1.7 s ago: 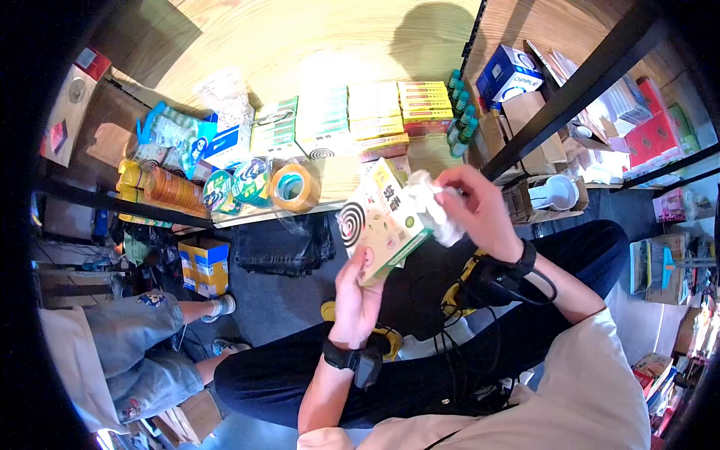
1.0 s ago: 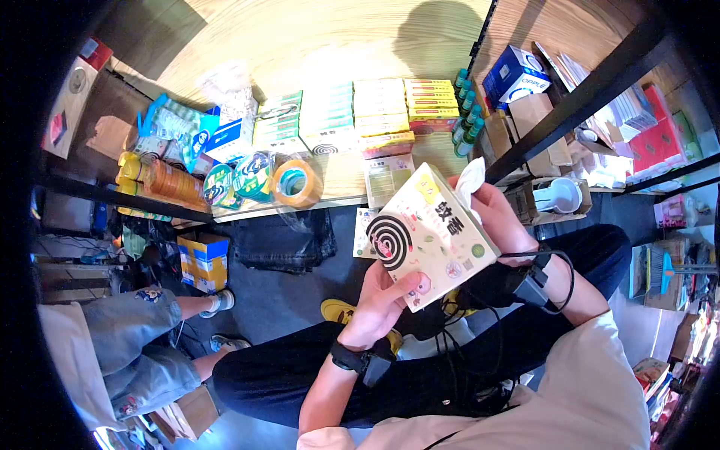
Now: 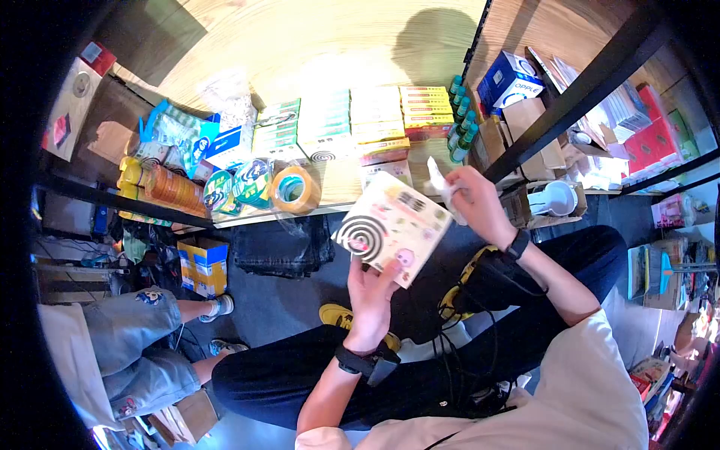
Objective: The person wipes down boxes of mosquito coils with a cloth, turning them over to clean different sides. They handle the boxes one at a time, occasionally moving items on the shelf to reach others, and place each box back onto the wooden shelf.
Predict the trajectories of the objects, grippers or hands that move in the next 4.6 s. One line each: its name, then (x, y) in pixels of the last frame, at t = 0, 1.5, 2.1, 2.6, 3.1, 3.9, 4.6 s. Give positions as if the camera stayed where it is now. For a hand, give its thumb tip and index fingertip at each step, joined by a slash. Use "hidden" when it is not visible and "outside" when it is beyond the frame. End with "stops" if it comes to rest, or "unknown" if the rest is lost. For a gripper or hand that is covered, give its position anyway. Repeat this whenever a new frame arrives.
white wiping cloth: (446, 189) (419, 238) (426, 208) (435, 265) (435, 276) (408, 250) (390, 239)
mosquito coil box: (393, 228) (363, 254) (354, 255) hidden hidden hidden hidden
mosquito coil box: (386, 172) (386, 172) (391, 194) (380, 236) (382, 227) (384, 241) (370, 238)
left hand: (397, 260)/(377, 235) (400, 281)/(403, 274) (387, 268)/(384, 261) (388, 272)/(381, 239) (365, 252)/(364, 235) (417, 279)/(418, 270) (385, 272)/(386, 270)
right hand: (456, 191)/(451, 181) (405, 234)/(415, 231) (413, 191)/(413, 193) (412, 250)/(417, 247) (415, 255)/(404, 244) (402, 231)/(404, 233) (333, 160)/(317, 130)

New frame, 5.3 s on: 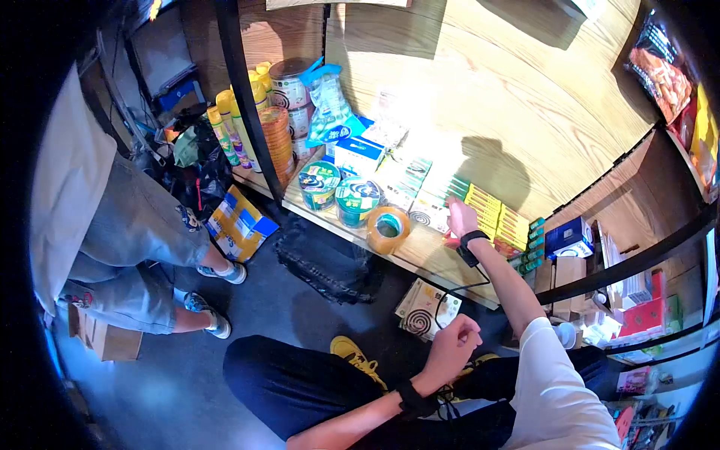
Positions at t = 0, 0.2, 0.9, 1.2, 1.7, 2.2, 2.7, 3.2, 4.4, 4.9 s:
white wiping cloth: (463, 224) (466, 193) (546, 298) (540, 311) (493, 336) (495, 340) (497, 338) (492, 347) (517, 313) (503, 321)
mosquito coil box: (431, 214) (441, 198) (463, 299) (462, 312) (475, 311) (478, 322) (472, 319) (473, 320) (449, 308) (454, 292)
left hand: (475, 331)/(475, 328) (471, 323)/(471, 319) (479, 322)/(473, 306) (470, 317)/(464, 305) (476, 318)/(478, 315) (474, 358)/(479, 337) (478, 344)/(482, 324) (473, 338)/(479, 316) (461, 309)/(462, 302) (466, 307)/(464, 295)
right hand: (452, 211)/(450, 201) (471, 194)/(470, 184) (542, 286)/(539, 283) (548, 309)/(539, 287) (494, 341)/(498, 324) (494, 342)/(500, 324) (498, 341)/(508, 322) (489, 353)/(498, 333) (517, 315)/(520, 305) (497, 325)/(504, 315)

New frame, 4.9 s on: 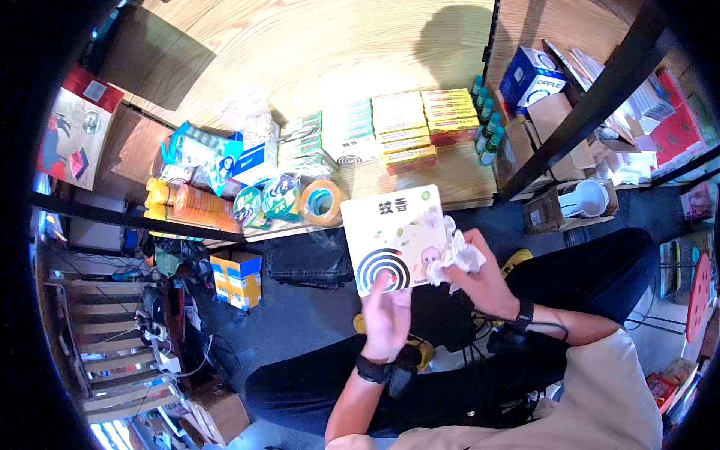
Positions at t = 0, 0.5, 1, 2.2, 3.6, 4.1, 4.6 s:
white wiping cloth: (454, 254) (474, 215) (447, 273) (442, 285) (434, 309) (477, 215) (453, 249)
mosquito coil box: (394, 238) (419, 250) (397, 244) (422, 291) (401, 284) (423, 245) (423, 244)
left hand: (384, 270)/(385, 249) (414, 273)/(418, 254) (394, 267)/(399, 248) (366, 277)/(418, 255) (357, 272)/(401, 250) (405, 269)/(409, 250) (428, 284)/(416, 251)
right hand: (445, 265)/(453, 244) (473, 223)/(475, 207) (438, 285)/(445, 259) (446, 281)/(443, 256) (433, 316)/(426, 287) (485, 205)/(477, 213) (457, 263)/(456, 243)

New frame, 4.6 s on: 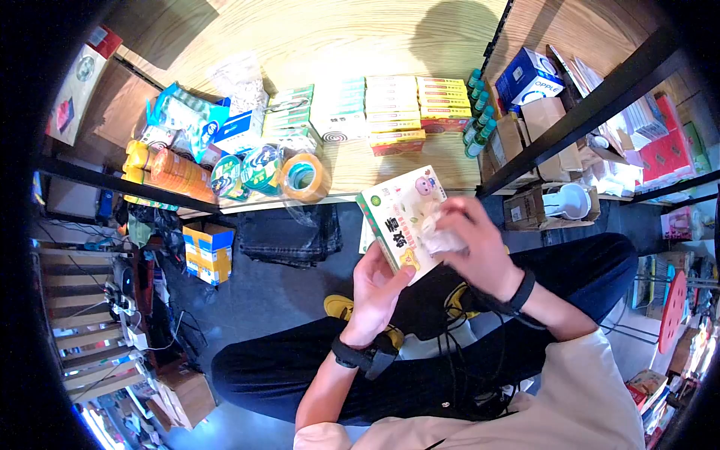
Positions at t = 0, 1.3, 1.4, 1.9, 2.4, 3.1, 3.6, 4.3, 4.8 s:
white wiping cloth: (440, 231) (456, 225) (454, 230) (444, 235) (426, 233) (380, 157) (346, 141) (352, 126) (360, 84)
mosquito coil box: (409, 223) (355, 216) (375, 237) (404, 248) (386, 235) (361, 238) stops
mosquito coil box: (343, 129) (343, 129) (343, 129) (343, 129) (343, 129) (343, 129) (343, 129) (342, 128) (322, 104)
left hand: (411, 264)/(400, 230) (329, 237)/(320, 213) (356, 243)/(352, 226) (337, 236)/(318, 217) (326, 246)/(314, 229) (328, 253)/(318, 238) (320, 255)/(311, 242) (322, 258)/(312, 245) (313, 241)/(281, 228)
right hand: (442, 246)/(443, 224) (455, 202)/(454, 209) (443, 205)/(443, 205) (426, 231)/(420, 237) (412, 218)/(415, 224) (378, 148)/(369, 125) (348, 135)/(344, 118) (350, 119)/(348, 106) (341, 81)/(343, 66)

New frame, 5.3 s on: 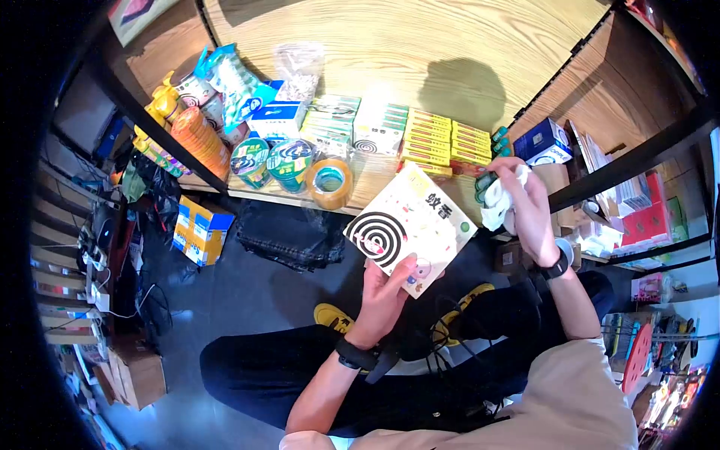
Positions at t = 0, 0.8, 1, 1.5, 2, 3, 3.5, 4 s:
white wiping cloth: (501, 200) (436, 263) (430, 254) (436, 273) (425, 276) (481, 220) (466, 269) (490, 213)
mosquito coil box: (411, 229) (414, 233) (404, 227) (429, 234) (444, 247) (412, 248) (382, 225) (431, 258)
left hand: (413, 259)/(413, 233) (421, 262)/(423, 245) (415, 260)/(409, 239) (444, 289)/(429, 253) (453, 302)/(445, 264) (396, 253)/(402, 239) (386, 235)/(387, 218) (432, 272)/(430, 248)
right hand: (502, 169)/(489, 167) (453, 275)/(442, 243) (468, 266)/(464, 220) (447, 272)/(440, 252) (442, 280)/(426, 259) (489, 234)/(482, 213) (476, 261)/(469, 248) (498, 218)/(497, 205)

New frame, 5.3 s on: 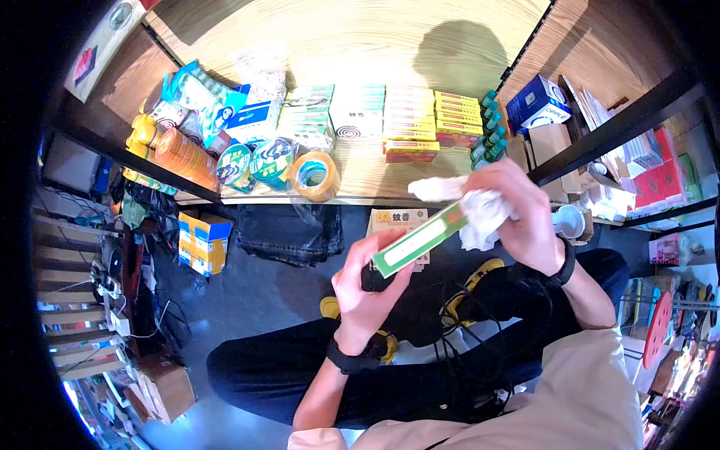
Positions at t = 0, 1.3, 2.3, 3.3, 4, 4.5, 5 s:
white wiping cloth: (472, 209) (454, 180) (466, 231) (462, 241) (405, 229) (472, 215) (459, 240)
mosquito coil box: (421, 237) (415, 230) (440, 238) (388, 218) (441, 232) (401, 224) (412, 241)
left hand: (410, 259)/(392, 232) (382, 254)/(380, 232) (394, 244)/(440, 238) (360, 240)/(373, 219) (405, 270)/(401, 243) (390, 254)/(378, 230) (428, 292)/(432, 276)
right hand: (489, 204)/(474, 181) (478, 221)/(454, 171) (481, 201)/(466, 173) (490, 253)/(452, 240) (420, 266)/(387, 229) (468, 177)/(463, 184) (437, 212)/(429, 219)

